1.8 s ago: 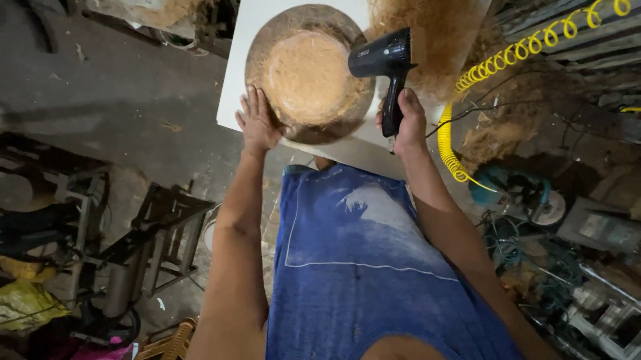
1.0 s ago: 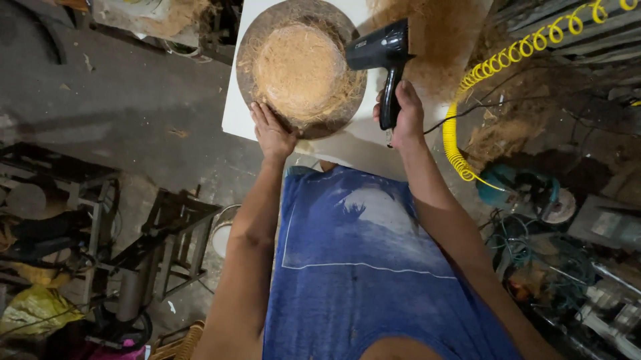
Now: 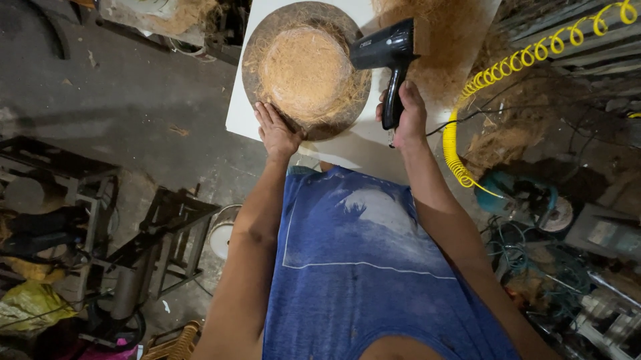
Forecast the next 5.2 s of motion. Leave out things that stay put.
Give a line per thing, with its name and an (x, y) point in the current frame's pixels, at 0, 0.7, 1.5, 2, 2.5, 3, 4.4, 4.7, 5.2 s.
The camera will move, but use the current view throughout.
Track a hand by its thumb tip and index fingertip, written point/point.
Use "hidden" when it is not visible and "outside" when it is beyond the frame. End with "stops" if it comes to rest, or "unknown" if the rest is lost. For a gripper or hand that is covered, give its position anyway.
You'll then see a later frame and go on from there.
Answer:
black hair dryer: (388, 49) (389, 47) (381, 39) (384, 39) (376, 30) (380, 38) (383, 49) (385, 43) (384, 43)
round hat-shaped mold covered in coconut fiber: (306, 70) (306, 71) (306, 72) (307, 72) (307, 73) (311, 83) (310, 80) (308, 78) (304, 71)
left hand: (306, 134)/(266, 105) (305, 135)/(267, 105) (305, 134)/(267, 106) (306, 134)/(267, 105) (302, 133)/(267, 104) (276, 131)/(260, 84) (274, 133)/(261, 89) (284, 128)/(258, 99) (288, 134)/(266, 102)
right hand: (406, 80)/(393, 87) (406, 78)/(396, 88) (399, 71)/(395, 82) (402, 70)/(396, 82) (395, 59)/(388, 73) (401, 66)/(392, 79) (403, 78)/(394, 88) (405, 72)/(396, 83) (405, 70)/(397, 82)

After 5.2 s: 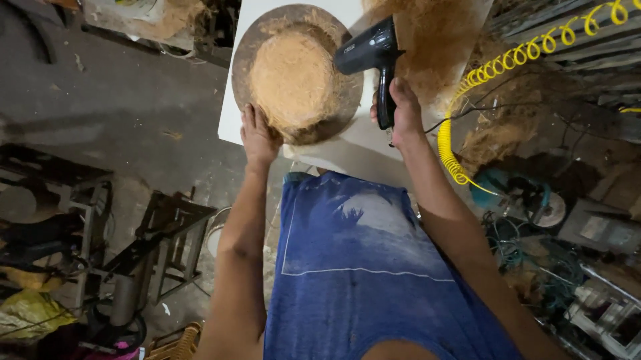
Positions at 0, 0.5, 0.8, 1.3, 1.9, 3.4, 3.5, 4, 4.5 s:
black hair dryer: (373, 49) (374, 43) (371, 56) (356, 90) (320, 111) (369, 58) (374, 56) (374, 59) (356, 35)
round hat-shaped mold covered in coconut fiber: (294, 75) (295, 72) (294, 73) (295, 74) (294, 72) (298, 76) (300, 80) (305, 91) (304, 93)
left hand: (280, 139)/(257, 107) (269, 127)/(252, 98) (273, 133)/(252, 99) (274, 129)/(254, 99) (282, 135)/(257, 106) (274, 135)/(257, 104) (266, 131)/(255, 102) (265, 122)/(259, 83) (261, 113)/(253, 98)
right hand: (395, 76)/(387, 88) (395, 71)/(385, 83) (392, 83)/(383, 94) (380, 118)/(372, 123) (345, 134)/(338, 138) (388, 90)/(383, 100) (395, 86)/(390, 97) (395, 86)/(385, 96) (384, 58)/(375, 71)

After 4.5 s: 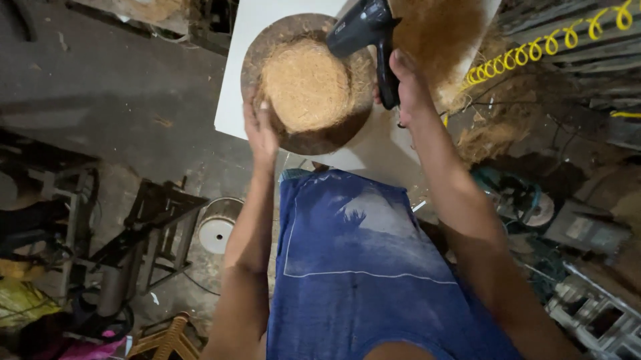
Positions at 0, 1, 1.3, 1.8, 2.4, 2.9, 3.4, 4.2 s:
black hair dryer: (365, 26) (370, 31) (369, 42) (342, 27) (333, 23) (341, 26) (371, 85) (362, 53)
round hat-shaped mold covered in coconut fiber: (306, 84) (304, 86) (302, 93) (304, 93) (299, 91) (300, 91) (301, 93) (310, 102)
left hand: (261, 103)/(253, 87) (297, 81)/(275, 59) (294, 82)/(277, 53) (289, 72)/(285, 58) (274, 64)/(265, 40) (275, 61)/(270, 44) (278, 56)/(271, 43) (299, 65)/(290, 48)
right hand: (393, 51)/(382, 64) (403, 53)/(389, 66) (397, 64)/(386, 74) (373, 42)/(364, 53) (363, 34)/(355, 48) (370, 38)/(361, 54) (397, 106)/(390, 113) (384, 81)/(379, 90)

